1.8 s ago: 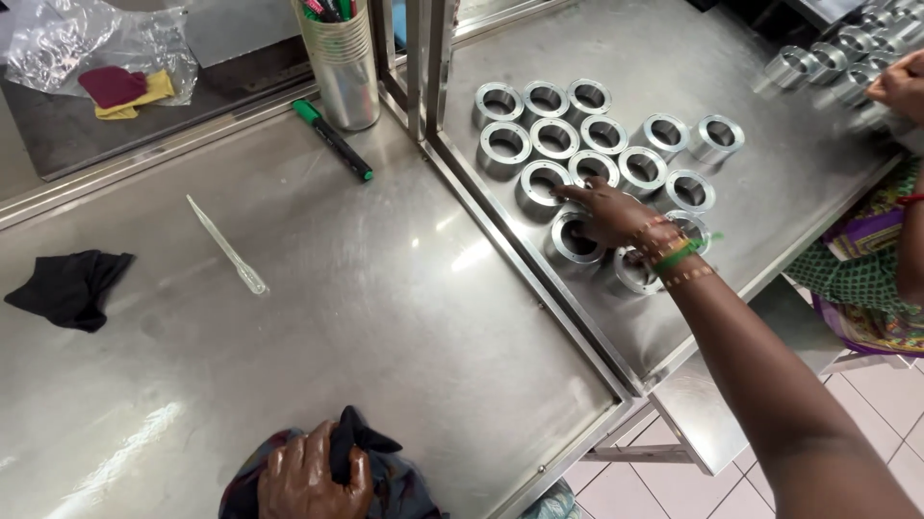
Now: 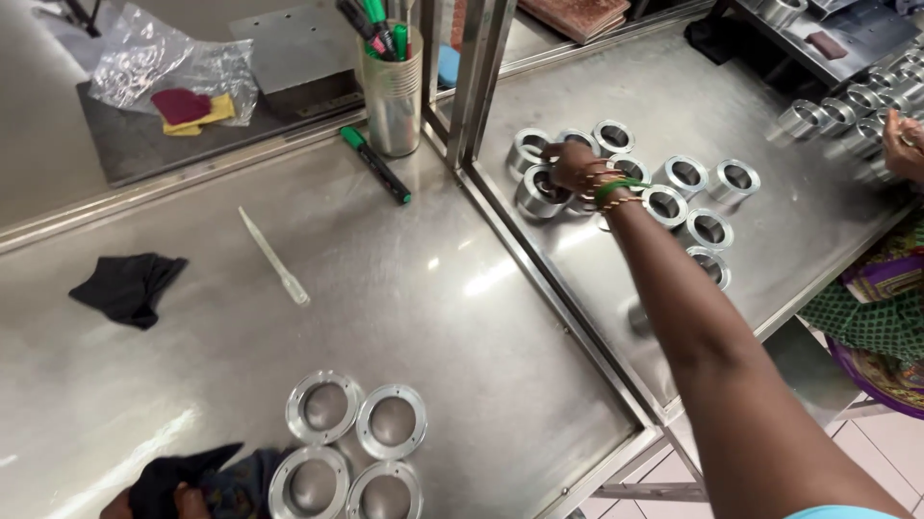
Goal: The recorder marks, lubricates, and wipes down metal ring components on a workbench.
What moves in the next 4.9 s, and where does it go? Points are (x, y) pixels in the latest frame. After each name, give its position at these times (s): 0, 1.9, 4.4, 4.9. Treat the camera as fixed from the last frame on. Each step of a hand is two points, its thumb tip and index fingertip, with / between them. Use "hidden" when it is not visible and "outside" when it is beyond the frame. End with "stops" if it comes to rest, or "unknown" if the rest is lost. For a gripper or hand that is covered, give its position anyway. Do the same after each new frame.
dark patterned cloth: (202, 486) (176, 496) hidden (125, 502)
metal ring: (576, 144) (298, 213) stops
metal ring: (531, 147) (190, 301) stops
metal ring: (546, 186) (230, 350) stops
metal ring: (612, 137) (613, 129) (298, 307) (298, 307)
metal ring: hidden hidden (476, 283) (354, 267)
metal ring: (630, 173) (598, 159) (294, 377) (294, 377)
metal ring: hidden hidden (538, 296) (414, 295)
metal ring: (664, 205) (637, 191) (363, 408) (363, 408)
metal ring: hidden hidden (491, 343) (419, 359)
left hand: (188, 489)/(186, 482) (161, 488)/(128, 494) unknown
right hand: (559, 175)/(538, 161) (637, 181)/(601, 165) (496, 326)/(468, 257) (467, 269)/(458, 216)

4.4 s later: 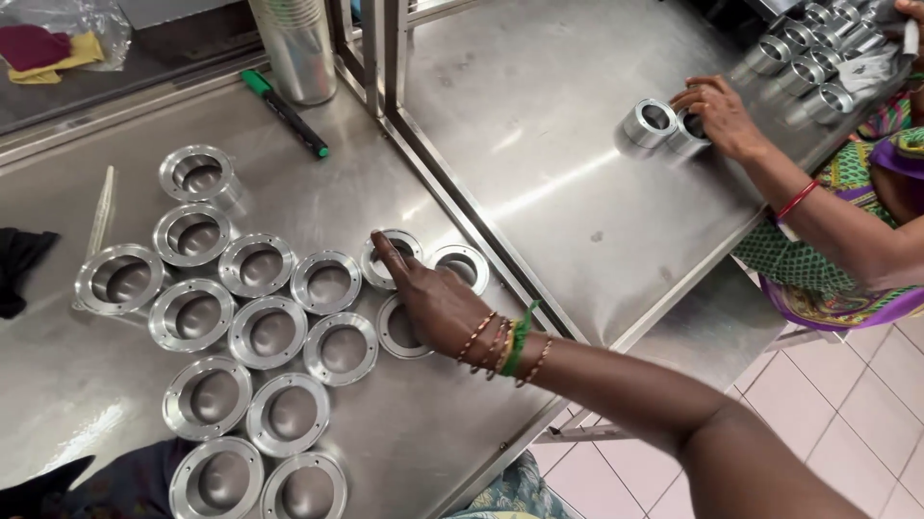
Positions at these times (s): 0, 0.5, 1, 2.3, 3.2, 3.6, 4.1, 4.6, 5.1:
black marker with green end: (289, 117) (289, 117) (289, 117) (289, 117) (353, 321) (257, 361) (274, 301) (279, 270) (206, 188)
green marker cap: (256, 82) (256, 82) (256, 82) (256, 82) (311, 394) outside outside outside (10, 465)
dark patterned cloth: hidden (16, 508) outside outside outside stops
metal ring: (393, 258) (248, 245) stops
metal ring: (458, 271) (320, 277) stops
metal ring: (407, 324) (328, 350) stops
metal ring: hidden (611, 150) (590, 166) (414, 465) stops
right hand: (415, 305)/(379, 231) (381, 244)/(367, 184) (526, 169)/(557, 142) (273, 147)/(290, 137) outside outside outside (67, 467)/(106, 467) outside/(38, 346)

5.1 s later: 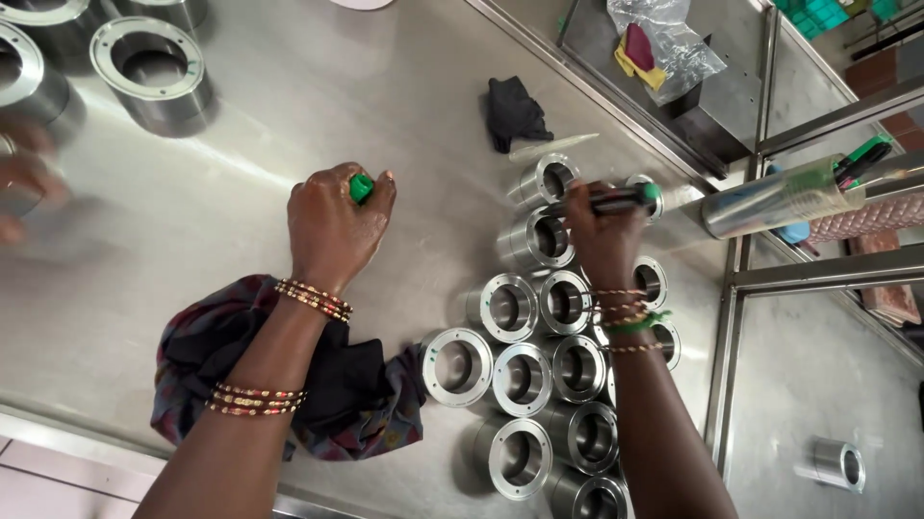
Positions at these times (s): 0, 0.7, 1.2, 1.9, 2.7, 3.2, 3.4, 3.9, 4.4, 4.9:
black marker with green end: (603, 202) (610, 145) (668, 178) (681, 169) (646, 249) (628, 278) (626, 278) (599, 353) (634, 425) (650, 455)
green marker cap: (361, 187) (358, 193) (362, 199) (353, 196) (362, 197) (357, 192) (356, 191) (366, 174) (368, 164) (354, 172)
right hand: (575, 185)/(570, 206) (587, 126)/(579, 148) (647, 155)/(639, 169) (675, 147)/(668, 165) (628, 225)/(621, 240) (603, 250)/(597, 264) (599, 251)/(600, 273) (568, 322)/(557, 329) (598, 389)/(589, 397) (604, 424)/(592, 437)

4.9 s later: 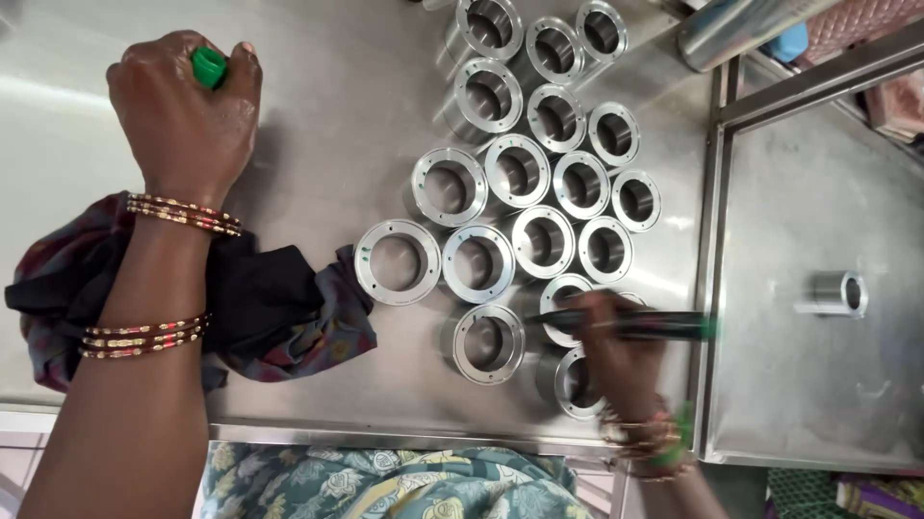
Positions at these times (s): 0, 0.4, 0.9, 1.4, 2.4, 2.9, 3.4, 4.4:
black marker with green end: (624, 323) (568, 327) (633, 296) (637, 248) (633, 151) (654, 86) (700, 166) (688, 246)
green marker cap: (209, 66) (195, 62) (198, 57) (191, 62) (187, 78) (182, 78) (188, 77) (192, 70)
left hand: (241, 49)/(213, 92) (225, 64)/(210, 102) (225, 59)/(211, 95) (232, 51)/(212, 98) (228, 58)/(203, 122) (224, 61)/(204, 116) (226, 66)/(208, 110) (224, 63)/(209, 97)
right hand: (562, 305)/(554, 320) (528, 294)/(523, 312) (598, 271)/(586, 276) (592, 222)/(581, 240) (609, 122)/(597, 151) (630, 71)/(624, 102) (673, 144)/(654, 167) (648, 223)/(637, 241)

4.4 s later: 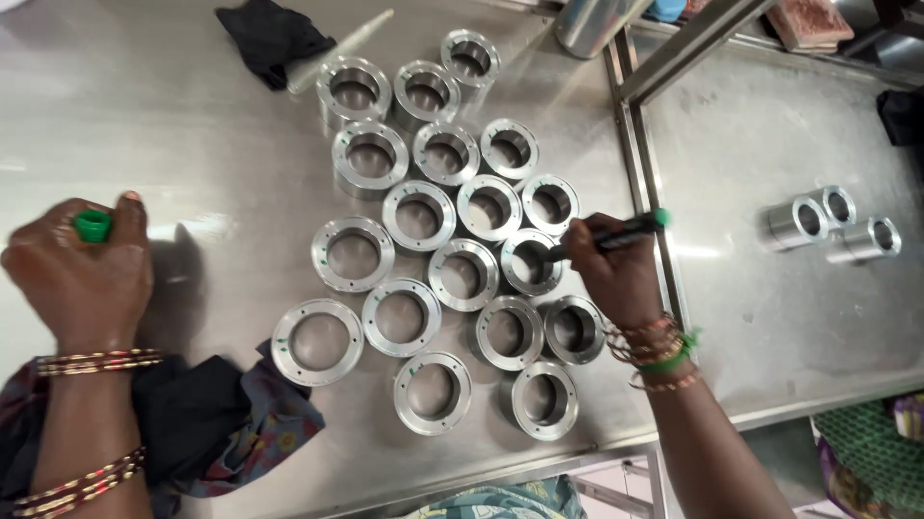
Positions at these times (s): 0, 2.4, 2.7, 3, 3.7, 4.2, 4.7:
black marker with green end: (611, 236) (836, 209) (796, 209) (752, 244) (712, 238) (655, 215) (719, 240)
green marker cap: (92, 226) hidden (52, 235) (96, 246) (60, 250) (69, 249) hidden
metal ring: (836, 206) (827, 189) (794, 189) (726, 217) (594, 229) stops
metal ring: (804, 219) (792, 219) (767, 218) (710, 269) (589, 295) stops
right hand: (566, 226)/(563, 246) (799, 212)/(843, 193) (776, 220)/(811, 198) (735, 261)/(758, 222) (680, 214)/(661, 205) (611, 206)/(610, 223) (674, 226)/(666, 236)

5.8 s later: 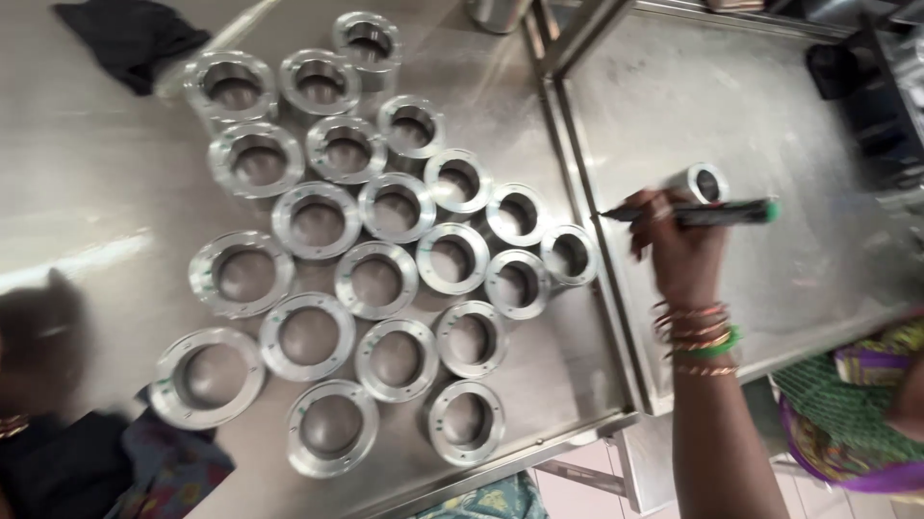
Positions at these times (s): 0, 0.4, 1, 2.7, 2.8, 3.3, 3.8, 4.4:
black marker with green end: (690, 213) (746, 165) (760, 186) (722, 189) (690, 172) (490, 110) (302, 281) outside
green marker cap: hidden hidden hidden outside outside outside (86, 325) outside
metal ring: (702, 185) (702, 185) (702, 185) (681, 187) (648, 171) (455, 117) (265, 140) (265, 140)
metal ring: hidden hidden (738, 202) hidden hidden hidden (331, 160) (331, 160)
left hand: (633, 169)/(632, 176) (711, 150)/(712, 168) (732, 169)/(750, 159) outside outside outside outside/(119, 333) outside/(15, 333)
right hand: (645, 194)/(634, 204) (923, 242)/(909, 222) (743, 169)/(764, 155) (694, 191)/(730, 182) (656, 171)/(695, 157) (480, 110)/(503, 79) (214, 272)/(230, 274) outside/(65, 259)

